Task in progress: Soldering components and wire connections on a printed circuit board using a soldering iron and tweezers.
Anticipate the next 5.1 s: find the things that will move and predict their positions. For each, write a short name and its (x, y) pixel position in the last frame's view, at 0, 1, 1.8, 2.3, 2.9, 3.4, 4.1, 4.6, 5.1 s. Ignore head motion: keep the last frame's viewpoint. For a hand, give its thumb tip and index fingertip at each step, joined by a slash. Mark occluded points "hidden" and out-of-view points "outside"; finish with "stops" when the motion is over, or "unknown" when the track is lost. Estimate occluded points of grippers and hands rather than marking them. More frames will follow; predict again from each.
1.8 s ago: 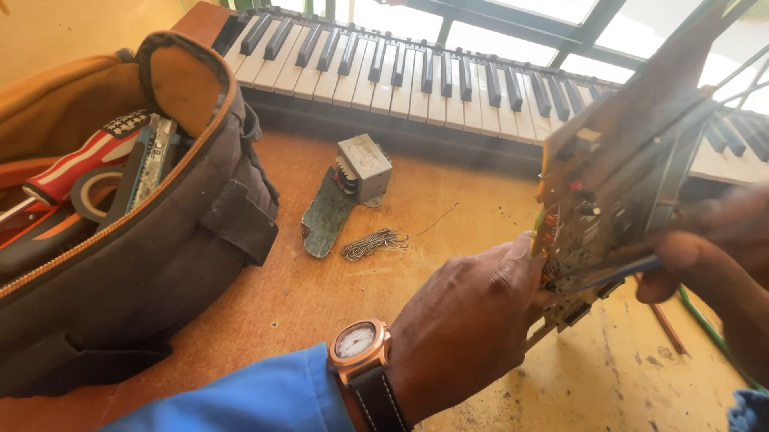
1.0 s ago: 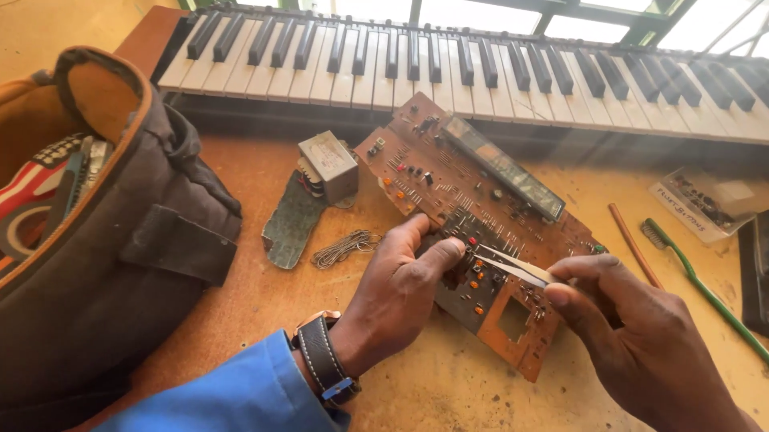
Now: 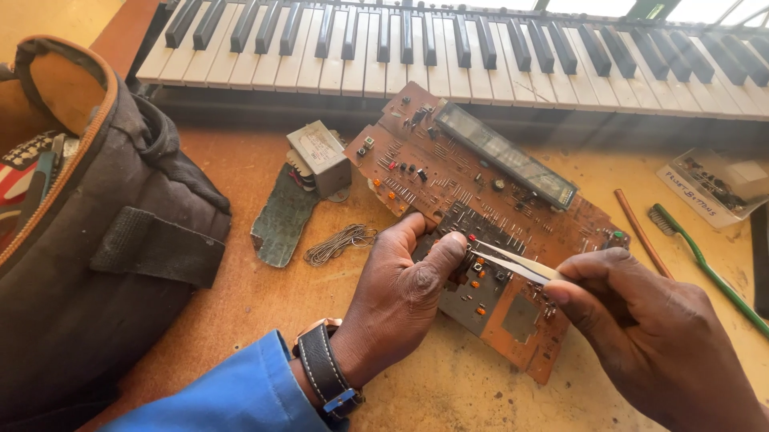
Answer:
printed circuit board: (483, 226) (473, 219) (474, 218) (467, 216) (476, 211) (472, 176) (572, 15) (547, 219) (525, 202)
metal tweezers: (519, 264) (502, 261) (498, 249) (495, 254) (500, 239) (509, 226) (737, 140) (668, 160) (676, 158)
left hand: (468, 234)/(464, 248) (461, 237)/(461, 251) (459, 232)/(453, 248) (460, 232)/(457, 243) (467, 233)/(451, 244) (464, 224)/(461, 224) (402, 151)/(431, 127) (464, 208)/(378, 84) (478, 237)/(478, 225)
right hand: (559, 295)/(562, 283) (527, 291)/(536, 282) (519, 271)/(537, 272) (514, 279)/(524, 269) (520, 253)/(535, 256) (533, 242)/(538, 252) outside/(662, 201) (623, 230)/(642, 209) (625, 238)/(650, 210)

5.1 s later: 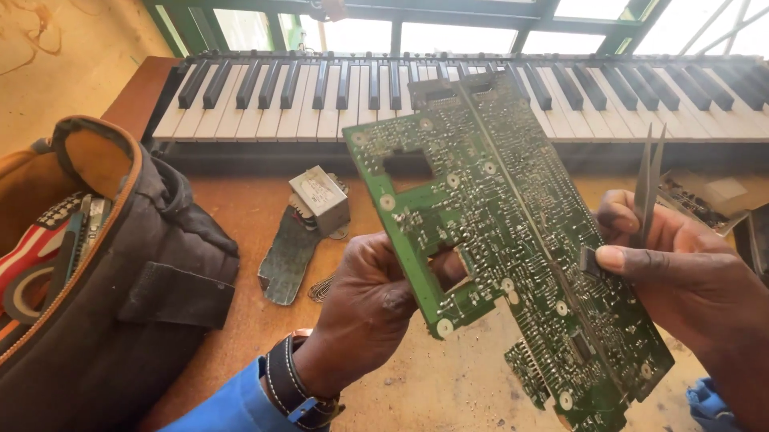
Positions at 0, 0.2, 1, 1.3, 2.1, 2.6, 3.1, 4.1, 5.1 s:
printed circuit board: (511, 234) (507, 241) (491, 263) (498, 265) (514, 291) (501, 285) (502, 278) (497, 268) (493, 265)
metal tweezers: (648, 186) (640, 191) (585, 233) (566, 248) hidden hidden hidden hidden hidden
blue-handled soldering iron: hidden hidden hidden outside outside (740, 321) (649, 334) (604, 315) (599, 314)
left hand: (465, 272)/(465, 260) (467, 274)/(462, 272) (465, 278)/(478, 292) (466, 284)/(465, 303) (493, 299)/(491, 318) (482, 295)/(499, 293) (488, 292)/(503, 283) (487, 300)/(482, 300) (485, 293)/(491, 273)
right hand: (610, 262)/(630, 234) (600, 262)/(624, 239) (560, 237)/(578, 257) (629, 226)/(628, 222) outside unknown

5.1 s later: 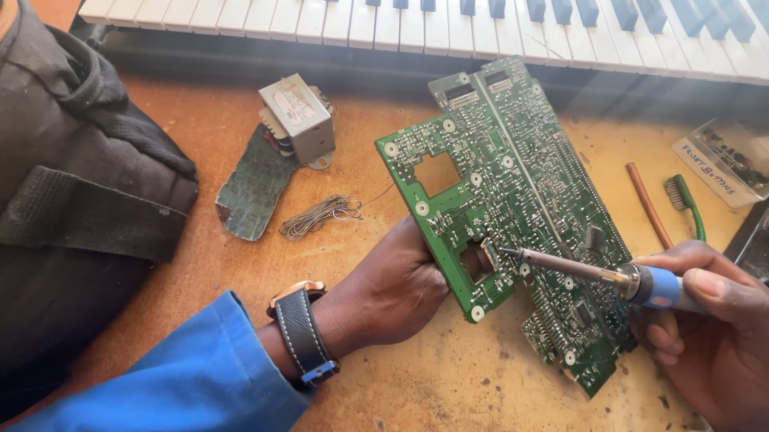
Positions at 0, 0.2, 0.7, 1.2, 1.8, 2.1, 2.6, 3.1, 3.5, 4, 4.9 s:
blue-handled soldering iron: (652, 287) (649, 284) (655, 283) (652, 283) (647, 298) (646, 301) (650, 297) (647, 298) (644, 296) (642, 296) (720, 256)
left hand: (498, 249)/(511, 226) (499, 248)/(515, 236) (503, 245)/(507, 255) (503, 245)/(517, 247) (486, 253)/(494, 255) (478, 257)/(502, 251) (488, 255)/(496, 264) (496, 245)/(497, 265) (502, 256)/(517, 241) (497, 256)/(490, 269) (369, 262)/(344, 286)
right hand: (697, 282)/(648, 270) (696, 281)/(644, 270) (711, 277)/(654, 268) (705, 281)/(652, 269) (692, 324)/(664, 287) (692, 329)/(665, 291) (703, 318)/(671, 284) (703, 312)/(664, 282) (696, 311)/(659, 282) (698, 316)/(662, 284) (746, 290)/(705, 234)

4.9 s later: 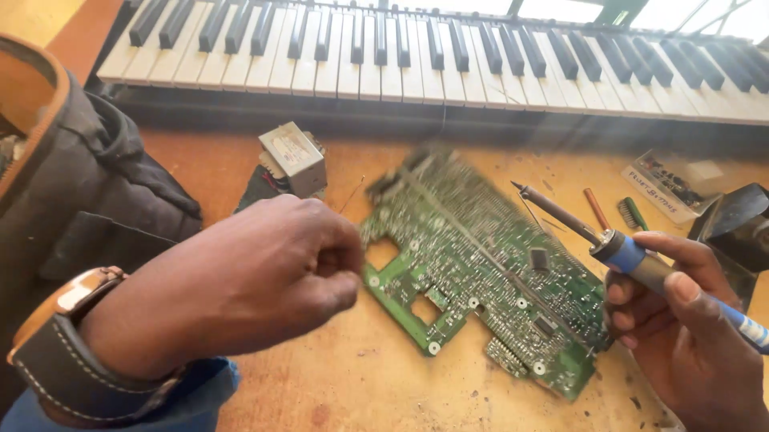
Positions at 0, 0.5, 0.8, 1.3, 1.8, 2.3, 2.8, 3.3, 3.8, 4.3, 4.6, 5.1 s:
printed circuit board: (483, 270) (483, 270) (483, 270) (483, 270) (483, 270) (483, 270) (483, 270) (503, 255) (563, 230) (550, 205) (552, 207) (546, 204)
blue-handled soldering iron: (627, 257) (565, 237) (539, 236) (532, 248) (555, 226) outside (750, 144) (546, 253) (746, 183) outside (767, 152) (763, 152)
left hand: (353, 279)/(332, 303) (477, 305)/(483, 311) (487, 300)/(480, 300) (480, 299)/(478, 306) (492, 301)/(503, 288) (410, 266)/(419, 194) (401, 349)/(413, 192) (447, 337)/(430, 228) (447, 218)/(444, 194) (425, 191)/(433, 196) (420, 193)/(433, 194) (423, 201)/(430, 182)
right hand: (674, 289)/(641, 244) (506, 344)/(577, 268) (496, 313)/(549, 261) (487, 318)/(532, 274) (518, 293)/(565, 240) (712, 173)/outside (721, 176)/(745, 150) (497, 384)/(526, 299) (635, 251)/(740, 221) (647, 231)/(753, 190) (648, 220)/(734, 184) (646, 221)/(732, 188)

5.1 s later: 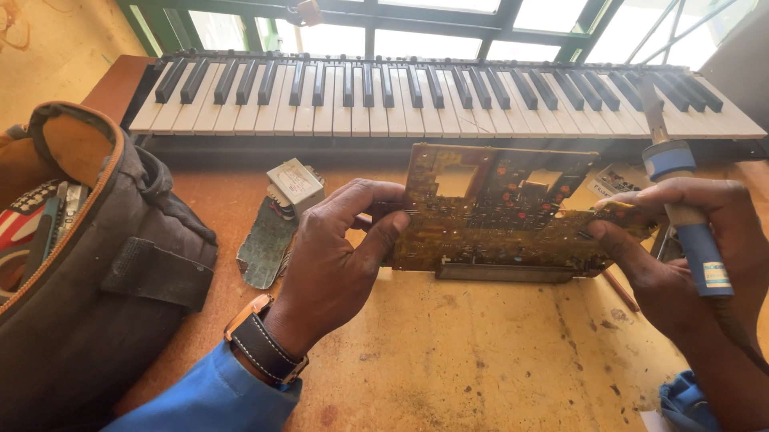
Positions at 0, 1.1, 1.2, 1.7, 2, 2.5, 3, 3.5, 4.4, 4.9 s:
printed circuit board: (505, 214) (462, 249) (457, 251) (461, 242) (462, 243) (461, 251) (468, 256) (455, 248) (444, 231) (448, 228)
blue-handled soldering iron: (669, 163) (602, 215) (593, 222) (560, 255) (558, 253) (564, 249) (578, 227) (565, 223) (545, 248) (552, 249)
left hand: (405, 216)/(410, 202) (441, 276)/(440, 280) (434, 287)/(436, 282) (444, 280)/(449, 290) (449, 280)/(453, 294) (444, 284)/(453, 288) (439, 300)/(452, 301) (420, 272)/(428, 291) (431, 272)/(445, 263) (431, 280)/(439, 284)
right hand: (594, 225)/(651, 193) (553, 297)/(596, 261) (555, 304)/(591, 269) (542, 338)/(562, 296) (540, 335)/(561, 295) (552, 333)/(567, 290) (628, 265)/(591, 212) (596, 213)/(567, 213) (567, 227)/(540, 240) (572, 230)/(545, 238)

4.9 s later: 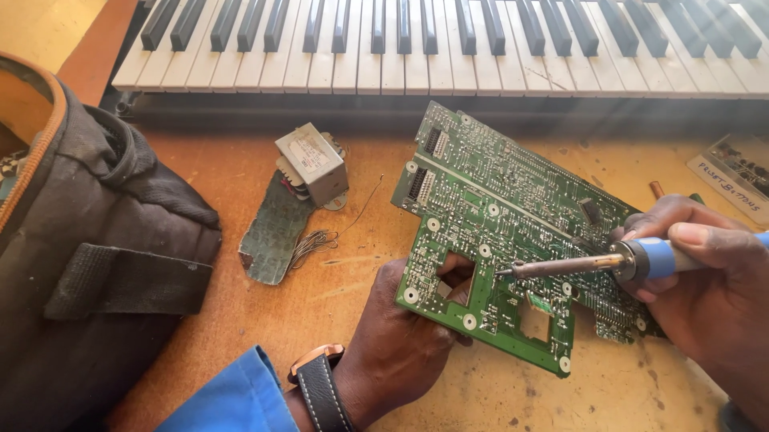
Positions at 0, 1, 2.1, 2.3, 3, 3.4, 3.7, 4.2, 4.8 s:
printed circuit board: (514, 238) (512, 241) (515, 246) (516, 245) (513, 240) (515, 234) (516, 234) (515, 251) (530, 260)
blue-handled soldering iron: (649, 259) (655, 261) (665, 264) (665, 266) (659, 269) (662, 264) (663, 264) (680, 258) (728, 232)
left hand: (479, 295)/(492, 305) (490, 277)/(477, 300) (501, 291)/(479, 307) (499, 291)/(479, 307) (488, 280)/(479, 304) (494, 277)/(497, 289) (493, 276)/(503, 284) (488, 296)/(473, 328) (508, 304)/(445, 323)
right hand: (686, 237)/(638, 243) (691, 238)/(640, 253) (699, 240)/(645, 256) (700, 241)/(645, 257) (691, 245)/(642, 260) (690, 243)/(643, 259) (690, 241)/(643, 256) (707, 231)/(654, 253) outside/(727, 219)

